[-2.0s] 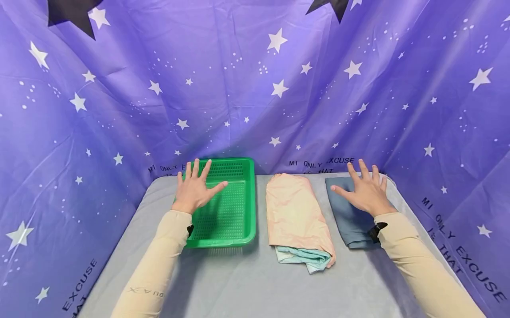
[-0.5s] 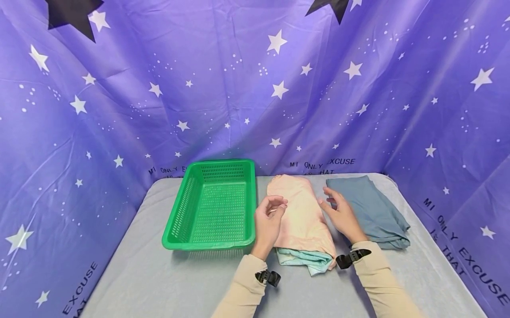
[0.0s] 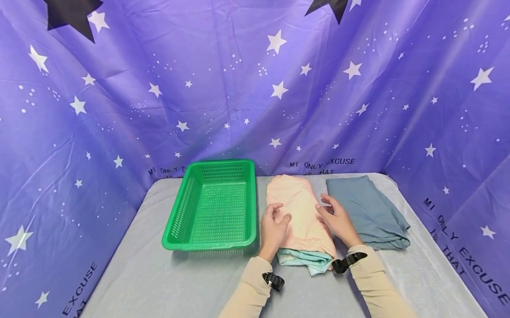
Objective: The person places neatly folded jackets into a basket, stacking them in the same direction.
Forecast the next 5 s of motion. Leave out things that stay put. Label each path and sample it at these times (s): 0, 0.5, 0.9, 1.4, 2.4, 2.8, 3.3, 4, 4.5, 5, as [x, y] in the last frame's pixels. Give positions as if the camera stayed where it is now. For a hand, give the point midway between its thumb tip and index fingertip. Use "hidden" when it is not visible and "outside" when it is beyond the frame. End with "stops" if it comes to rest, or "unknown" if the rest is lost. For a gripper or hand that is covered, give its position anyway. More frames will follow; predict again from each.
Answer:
folded peach and mint jacket: [299, 223] [299, 223] [300, 222] [299, 222] [301, 222] [303, 219] [300, 212] [289, 200] [273, 190] [250, 186]
left hand: [290, 211] [282, 212] [278, 210] [282, 213] [290, 209] [289, 203] [287, 196] [275, 181] [259, 172] [237, 167]
right hand: [323, 200] [321, 206] [320, 207] [317, 212] [319, 210] [321, 207] [320, 201] [310, 189] [295, 179] [272, 178]

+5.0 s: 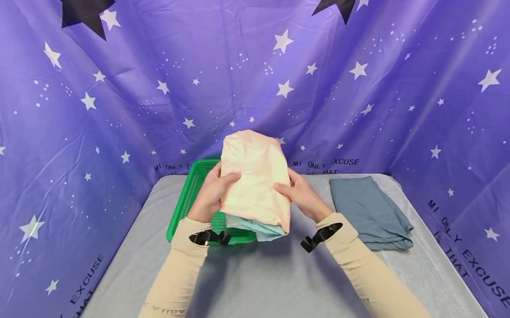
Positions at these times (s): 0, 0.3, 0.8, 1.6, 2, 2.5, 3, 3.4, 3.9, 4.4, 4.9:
folded peach and mint jacket: [255, 183] [243, 185] [231, 189] [225, 195] [224, 197] [225, 197] [225, 197] [224, 201] stops
left hand: [242, 165] [230, 167] [217, 170] [213, 178] [213, 181] [213, 182] [214, 182] [213, 184] [212, 184] [214, 187] [221, 197]
right hand: [277, 176] [265, 179] [252, 180] [244, 184] [244, 184] [246, 182] [246, 182] [246, 185] [245, 189] [244, 195] [243, 204]

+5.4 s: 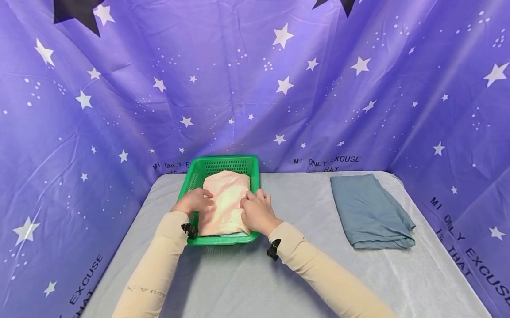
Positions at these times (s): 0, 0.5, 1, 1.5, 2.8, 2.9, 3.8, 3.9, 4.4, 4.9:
left hand: [216, 200] [220, 204] [223, 204] [222, 196] [285, 199] [291, 201] [336, 220] [337, 218] [344, 216] [350, 217]
right hand: [245, 212] [247, 217] [248, 218] [246, 214] [342, 196] [347, 196] [395, 201] [397, 202] [403, 205] [403, 209]

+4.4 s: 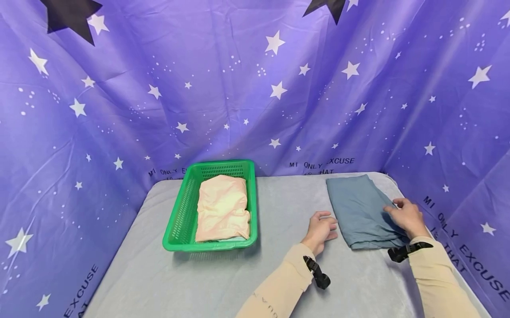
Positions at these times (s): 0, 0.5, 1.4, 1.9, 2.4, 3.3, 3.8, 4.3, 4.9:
folded blue-gray jacket: [365, 211] [366, 211] [363, 213] [362, 212] [359, 210] [344, 204] [332, 202] [320, 198] [310, 196]
left hand: [340, 217] [346, 218] [344, 218] [347, 220] [346, 216] [330, 207] [317, 204] [304, 200] [293, 197]
right hand: [396, 204] [397, 209] [384, 212] [384, 210] [381, 208] [368, 204] [356, 201] [345, 197] [334, 196]

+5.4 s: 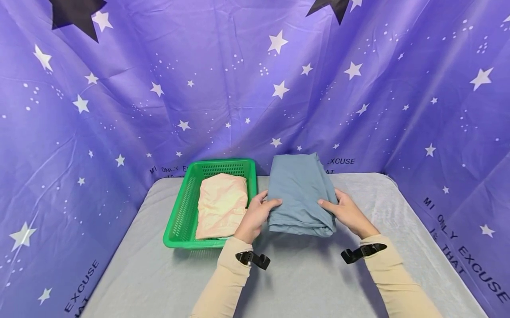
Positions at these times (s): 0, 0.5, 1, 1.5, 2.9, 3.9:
folded blue-gray jacket: [300, 194] [288, 193] [269, 192] [250, 192] [224, 197] [224, 204]
left hand: [282, 194] [270, 193] [253, 193] [232, 195] [203, 197] [216, 214]
right hand: [323, 194] [310, 193] [293, 193] [274, 193] [250, 193] [245, 215]

